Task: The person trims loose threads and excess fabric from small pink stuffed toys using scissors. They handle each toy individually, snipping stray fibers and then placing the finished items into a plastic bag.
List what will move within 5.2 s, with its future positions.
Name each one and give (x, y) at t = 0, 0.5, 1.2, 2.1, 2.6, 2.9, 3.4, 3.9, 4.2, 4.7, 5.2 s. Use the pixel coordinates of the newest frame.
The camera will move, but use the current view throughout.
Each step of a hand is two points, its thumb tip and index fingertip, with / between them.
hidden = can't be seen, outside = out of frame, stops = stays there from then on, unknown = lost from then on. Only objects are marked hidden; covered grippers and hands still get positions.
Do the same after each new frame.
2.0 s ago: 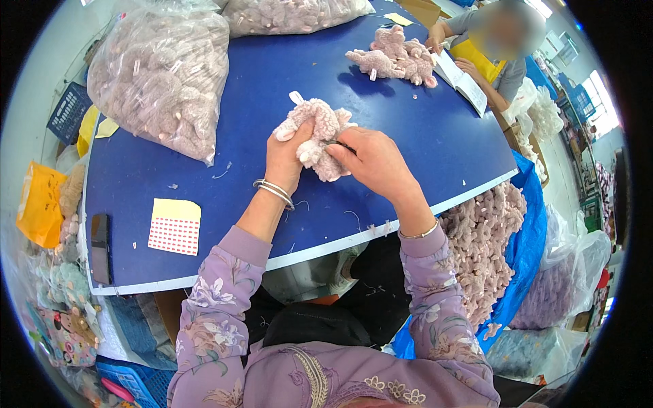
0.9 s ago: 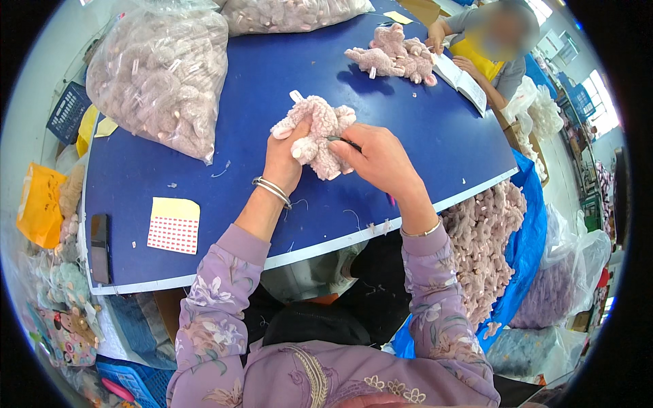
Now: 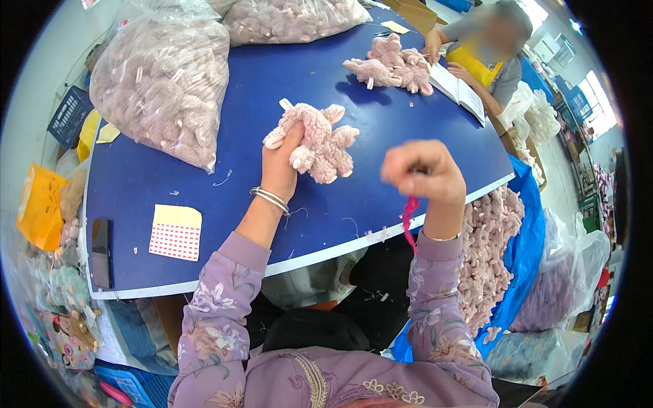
pink plush toy: (315, 140) (331, 144) (616, 184) hidden hidden hidden hidden hidden hidden hidden hidden
pink plush toy: (370, 72) (370, 72) (370, 72) (317, 120) (328, 138) (330, 139) (323, 143) (320, 144) (315, 142) stops
thread snips with pink cord: (418, 169) (373, 121) (463, 100) (330, 150) (374, 147) (363, 137) (376, 139) (355, 147) (348, 149) (334, 157) (335, 155)
left hand: (298, 124)/(308, 120) (311, 129)/(328, 131) (330, 146)/(339, 146) (313, 130)/(305, 115) (303, 132)/(311, 118) (316, 132)/(321, 122) (310, 128)/(311, 124) (311, 130)/(310, 129) (303, 127)/(302, 130) stops
right hand: (400, 188)/(390, 177) (358, 121)/(356, 130) (474, 84)/(460, 73) (319, 164)/(326, 160) (376, 123)/(365, 128) (343, 150)/(344, 142) (346, 146)/(356, 139) (337, 155)/(343, 160) (339, 156)/(343, 164) (329, 162)/(341, 166) (329, 159)/(344, 165)

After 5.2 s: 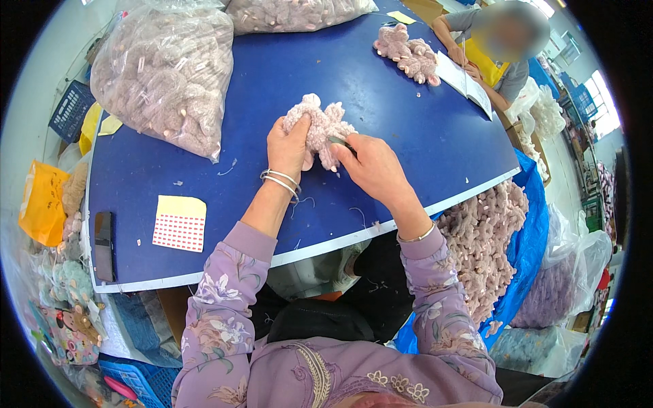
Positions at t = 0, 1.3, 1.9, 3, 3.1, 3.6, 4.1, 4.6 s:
pink plush toy: (320, 129) (338, 145) (571, 304) hidden hidden hidden hidden hidden
pink plush toy: (421, 67) (421, 67) (423, 67) (347, 125) (344, 124) (339, 136) (345, 137) (342, 151)
thread snips with pink cord: (342, 144) (372, 129) (446, 75) (391, 126) (387, 126) (382, 136) (416, 143) (367, 136)
left hand: (306, 114)/(307, 119) (316, 117)/(327, 118) (320, 119)/(326, 124) (334, 130)/(335, 121) (334, 132)/(335, 123) (336, 135)/(333, 125) (338, 140)/(337, 126) (331, 123)/(340, 131)
right hand: (336, 148)/(351, 154) (355, 132)/(352, 124) (433, 70)/(431, 71) (377, 133)/(368, 121) (374, 132)/(365, 122) (360, 135)/(364, 124) (395, 145)/(395, 150) (352, 140)/(355, 138)

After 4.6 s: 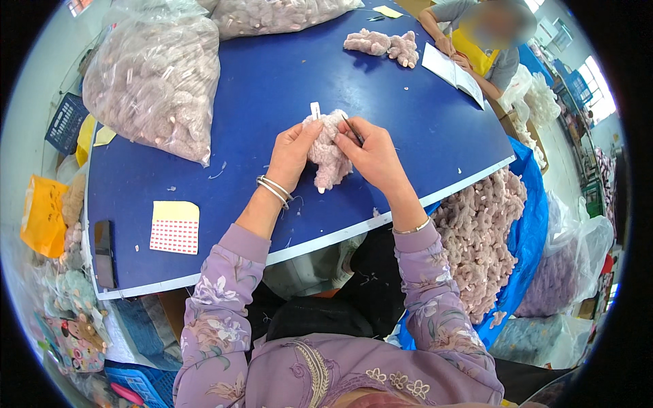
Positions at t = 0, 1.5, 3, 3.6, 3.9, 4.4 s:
pink plush toy: (329, 148) (325, 139) (318, 134) (600, 235) hidden hidden
pink plush toy: (367, 42) (367, 42) (367, 42) (367, 42) (368, 43) (339, 98)
thread snips with pink cord: (353, 132) hidden (357, 151) (470, 91) hidden hidden
left hand: (316, 121)/(326, 128) (310, 116)/(323, 130) (305, 114)/(308, 114) (312, 91)/(316, 98) (320, 92)/(321, 99) (327, 96)/(313, 83)
right hand: (338, 137)/(342, 135) (326, 143)/(341, 151) (335, 149)/(334, 146) (462, 85)/(445, 78) (387, 36)/(397, 27) (358, 98)/(348, 71)

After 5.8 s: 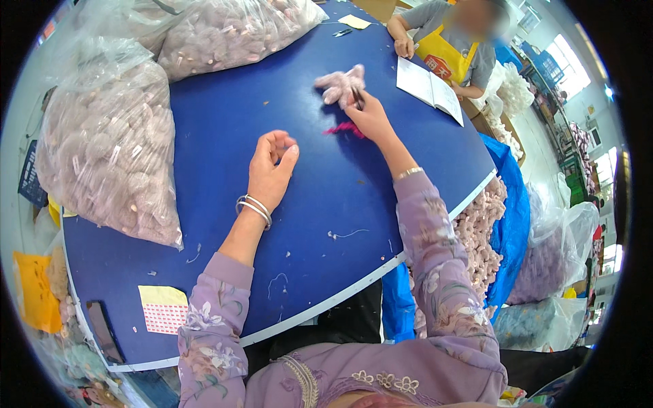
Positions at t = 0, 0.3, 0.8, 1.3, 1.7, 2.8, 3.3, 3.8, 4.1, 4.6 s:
pink plush toy: (342, 87) (300, 139) (504, 118) hidden hidden hidden hidden hidden hidden hidden
thread snips with pink cord: (358, 98) (340, 163) (352, 192) (362, 218) (304, 248) (304, 257) stops
clear plastic bag of plush toys: (110, 150) (110, 150) (110, 150) (123, 136) (134, 128) (207, 104) (199, 107) (193, 114) stops
dark fabric tie strip: hidden hidden hidden hidden (104, 56) (328, 130) (349, 120) (326, 129) (334, 132) (334, 135)
left hand: (294, 148)/(288, 137) (295, 146)/(288, 133) (280, 136)/(278, 128) (84, 39)/(46, 50) (201, 91)/(198, 92) (284, 148)/(287, 126) (346, 143)/(344, 115) (299, 144)/(314, 131) (301, 146)/(310, 128) (291, 140)/(292, 123)
right hand: (348, 105)/(350, 100) (325, 171)/(328, 173) (469, 169)/(471, 157) (352, 216)/(356, 198) (296, 255)/(296, 234) (385, 146)/(386, 133) (349, 104)/(339, 98) (329, 143)/(319, 124) (337, 137)/(342, 134) (322, 145)/(307, 130)

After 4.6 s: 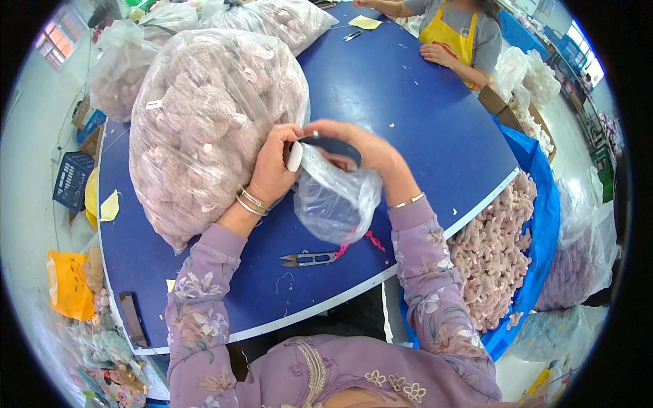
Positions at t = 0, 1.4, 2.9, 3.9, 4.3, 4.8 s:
clear plastic bag of plush toys: (214, 125) (209, 124) (218, 112) (221, 112) (207, 118) (214, 115)
dark fabric tie strip: (335, 146) (317, 150) (335, 156) (355, 152) (281, 51) (342, 122)
left hand: (299, 152)/(296, 137) (286, 97)/(298, 94) (329, 131)/(336, 126) (347, 123)/(348, 133) (272, 43)/(291, 50) (342, 126)/(344, 115)
right hand: (323, 156)/(309, 143) (351, 119)/(352, 121) (349, 123)/(339, 142) (350, 120)/(342, 124) (350, 116)/(343, 112) (368, 111)/(351, 117)

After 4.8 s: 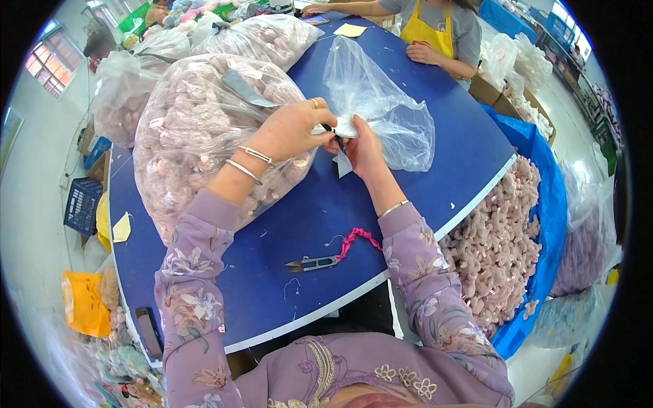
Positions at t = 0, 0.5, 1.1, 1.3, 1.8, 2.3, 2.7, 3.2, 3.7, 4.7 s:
dark fabric tie strip: (332, 131) (329, 134) (332, 137) (326, 138) (316, 137) (315, 132) (310, 125) (318, 127) (322, 126) (342, 121)
left hand: (331, 135)/(331, 124) (320, 134)/(321, 128) (320, 129)/(308, 131) (323, 151)/(309, 156) (311, 126)/(300, 136) (317, 144)/(310, 140) (316, 138)/(302, 140) (312, 138)/(300, 138) (314, 139)/(309, 131) (314, 122)/(305, 118)
right hand: (357, 117)/(341, 125) (352, 117)/(338, 129) (348, 118)/(339, 131) (350, 115)/(340, 123) (340, 126)/(331, 132) (355, 123)/(359, 149) (326, 137)/(321, 133) (334, 132)/(331, 127) (332, 125)/(334, 123) (350, 124)/(354, 116)

